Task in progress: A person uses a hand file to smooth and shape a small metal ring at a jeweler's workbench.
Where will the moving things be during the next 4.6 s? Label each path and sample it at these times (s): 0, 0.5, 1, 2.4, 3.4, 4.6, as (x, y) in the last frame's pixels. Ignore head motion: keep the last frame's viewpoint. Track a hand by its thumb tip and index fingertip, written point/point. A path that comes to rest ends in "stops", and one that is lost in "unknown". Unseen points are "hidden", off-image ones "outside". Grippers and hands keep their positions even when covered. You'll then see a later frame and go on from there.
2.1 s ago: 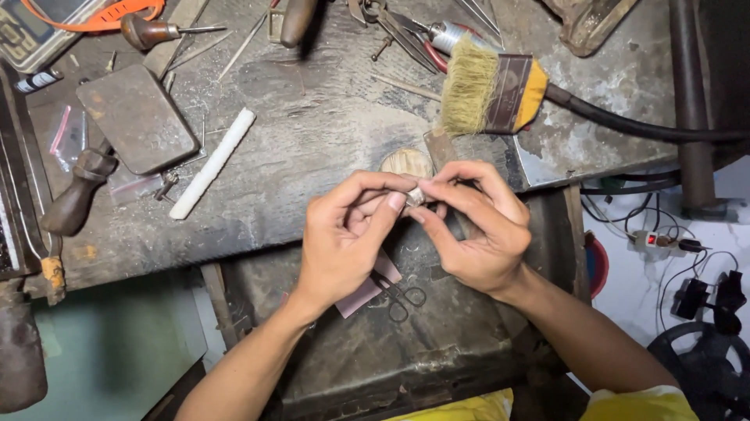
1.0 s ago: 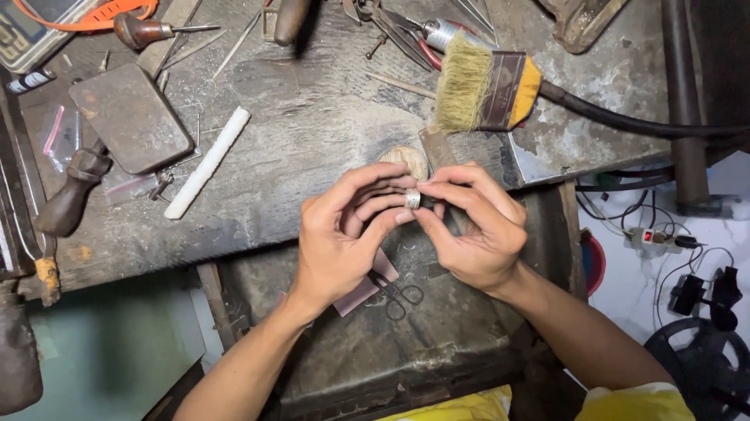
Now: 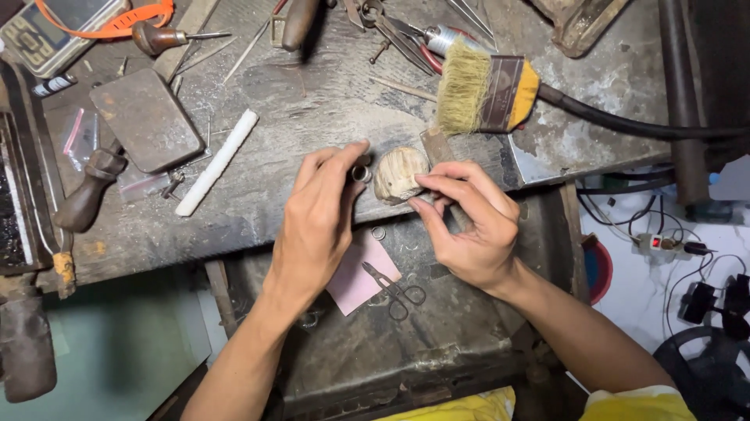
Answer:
wide silver ring: (361, 174) (361, 176) (361, 176) (361, 176) (418, 195) (416, 198)
left hand: (357, 179)/(360, 145) (382, 286)/(411, 272) (406, 312)/(416, 307) (370, 262)/(344, 312) (414, 207)/(402, 174) (413, 207)/(418, 201)
right hand: (413, 195)/(420, 178) (417, 198)/(423, 183) (370, 344)/(366, 315) (425, 294)/(410, 228) (430, 205)/(435, 178) (426, 207)/(424, 185)

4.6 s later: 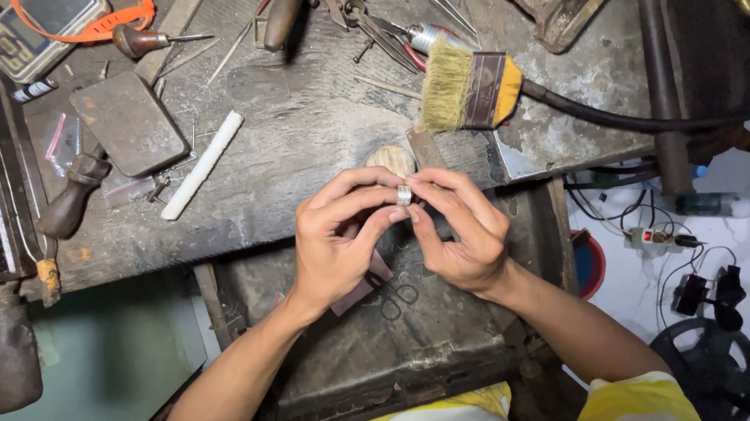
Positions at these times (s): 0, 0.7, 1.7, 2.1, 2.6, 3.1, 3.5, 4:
left hand: (401, 204)/(406, 198) (401, 207)/(400, 203) (400, 209)/(380, 184) (400, 207)/(380, 179) (401, 207)/(380, 176) (396, 203)/(379, 178) (388, 198)/(371, 176) (388, 194)/(389, 186)

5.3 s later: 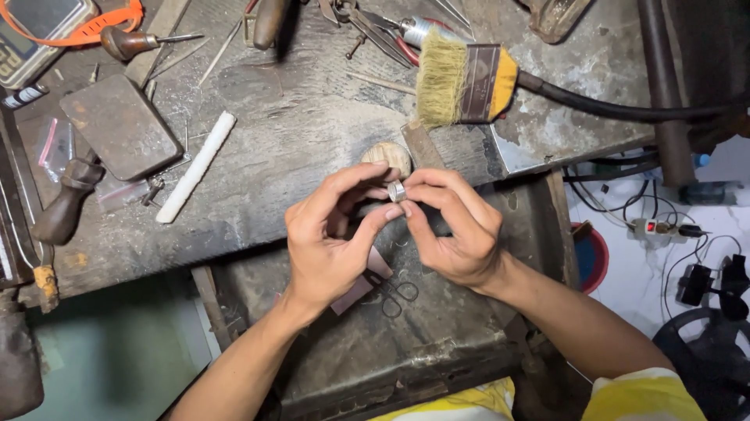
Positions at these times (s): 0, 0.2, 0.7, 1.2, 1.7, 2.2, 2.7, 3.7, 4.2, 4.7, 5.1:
wide silver ring: (396, 191) (394, 190) (395, 192) (397, 191) (396, 196) (397, 192) (400, 198) (387, 166) (398, 133) (409, 145) (412, 142)
left hand: (400, 205)/(382, 170) (395, 205)/(368, 157) (392, 206)/(361, 154) (397, 208)/(368, 158) (392, 206)/(368, 165) (398, 205)/(389, 175) (405, 213)/(384, 175) (385, 184)/(373, 149) (401, 145)/(393, 115) (407, 154)/(406, 136) (411, 150)/(408, 129)
right hand: (405, 200)/(409, 193) (404, 201)/(408, 191) (405, 201)/(410, 189) (404, 202)/(409, 193) (402, 203)/(413, 197) (406, 204)/(410, 195) (415, 201)/(447, 188) (463, 215)/(468, 205) (490, 253)/(501, 227) (527, 361)/(561, 342) (602, 319)/(616, 313)

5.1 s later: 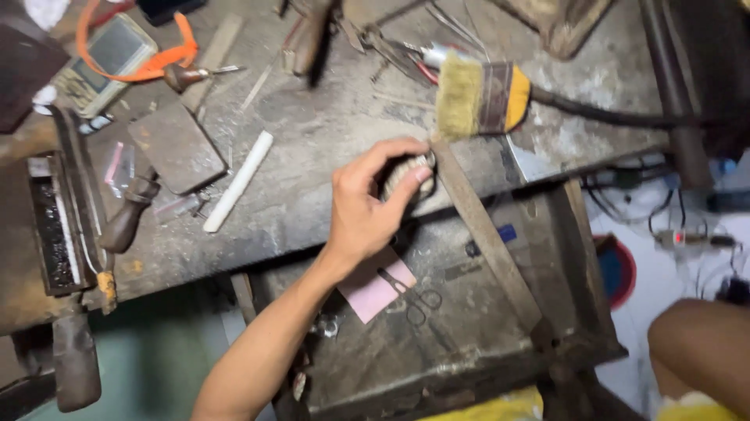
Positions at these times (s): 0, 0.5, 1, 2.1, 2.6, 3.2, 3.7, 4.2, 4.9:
long flat hand file: (490, 243) (490, 243) (490, 243) (490, 243) (490, 243) (490, 243) (482, 222) (458, 230) (403, 102)
left hand: (426, 166)/(423, 148) (432, 168)/(427, 148) (428, 166)/(425, 147) (426, 168)/(423, 149) (425, 168)/(422, 149) (420, 171)/(416, 157) (418, 170)/(415, 163) (417, 169)/(409, 173) (419, 169)/(402, 177)
right hand: (627, 331)/(642, 325) (597, 301)/(613, 292) (585, 262)/(602, 252) (645, 272)/(668, 257) unknown

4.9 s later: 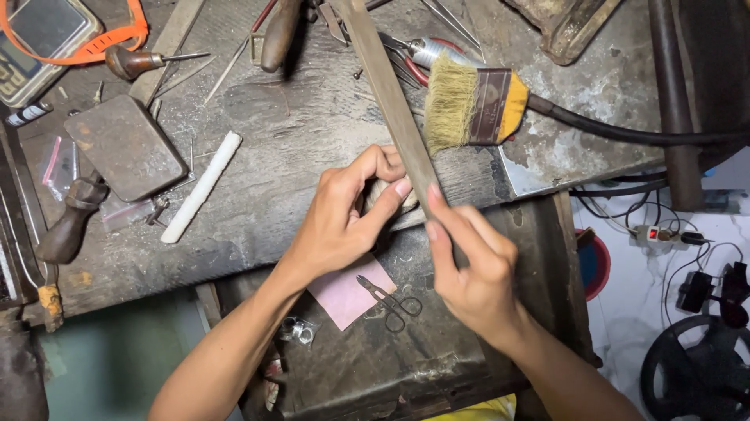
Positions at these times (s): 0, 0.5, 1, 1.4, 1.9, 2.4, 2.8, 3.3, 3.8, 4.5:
long flat hand file: (393, 105) (460, 197) (424, 183) (395, 93) (438, 243) (390, 99) (444, 245) (393, 103) (447, 241) (408, 94)
right hand: (434, 224)/(432, 190) (479, 296)/(482, 271) (449, 281)/(449, 251) (433, 203)/(425, 177) (466, 333)/(466, 308) (426, 209)/(425, 178) (473, 332)/(469, 315) (430, 217)/(428, 185) (476, 331)/(474, 312) (441, 213)/(442, 183)

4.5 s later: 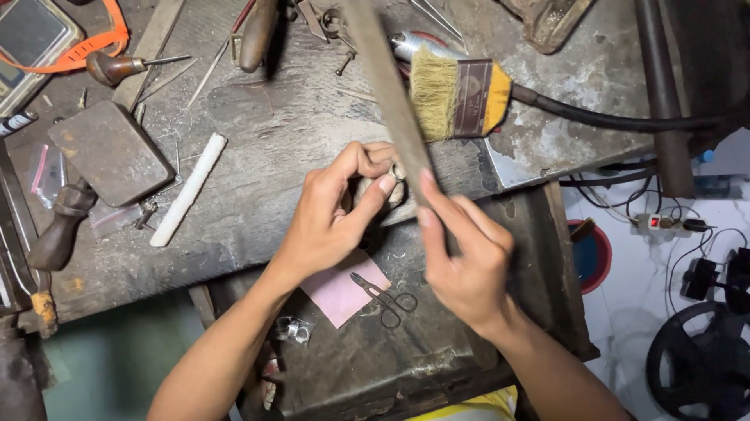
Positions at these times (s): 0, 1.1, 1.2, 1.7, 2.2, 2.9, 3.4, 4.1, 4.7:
long flat hand file: (387, 88) (429, 148) (440, 204) (388, 131) (430, 197) (374, 97) (430, 239) (417, 147) (394, 144)
right hand: (426, 207)/(424, 176) (455, 259)/(462, 230) (464, 301)/(469, 272) (419, 245)/(422, 213) (452, 298)/(458, 271) (412, 208)/(410, 174) (460, 332)/(460, 305) (450, 258)/(452, 228) (429, 254)/(431, 220)

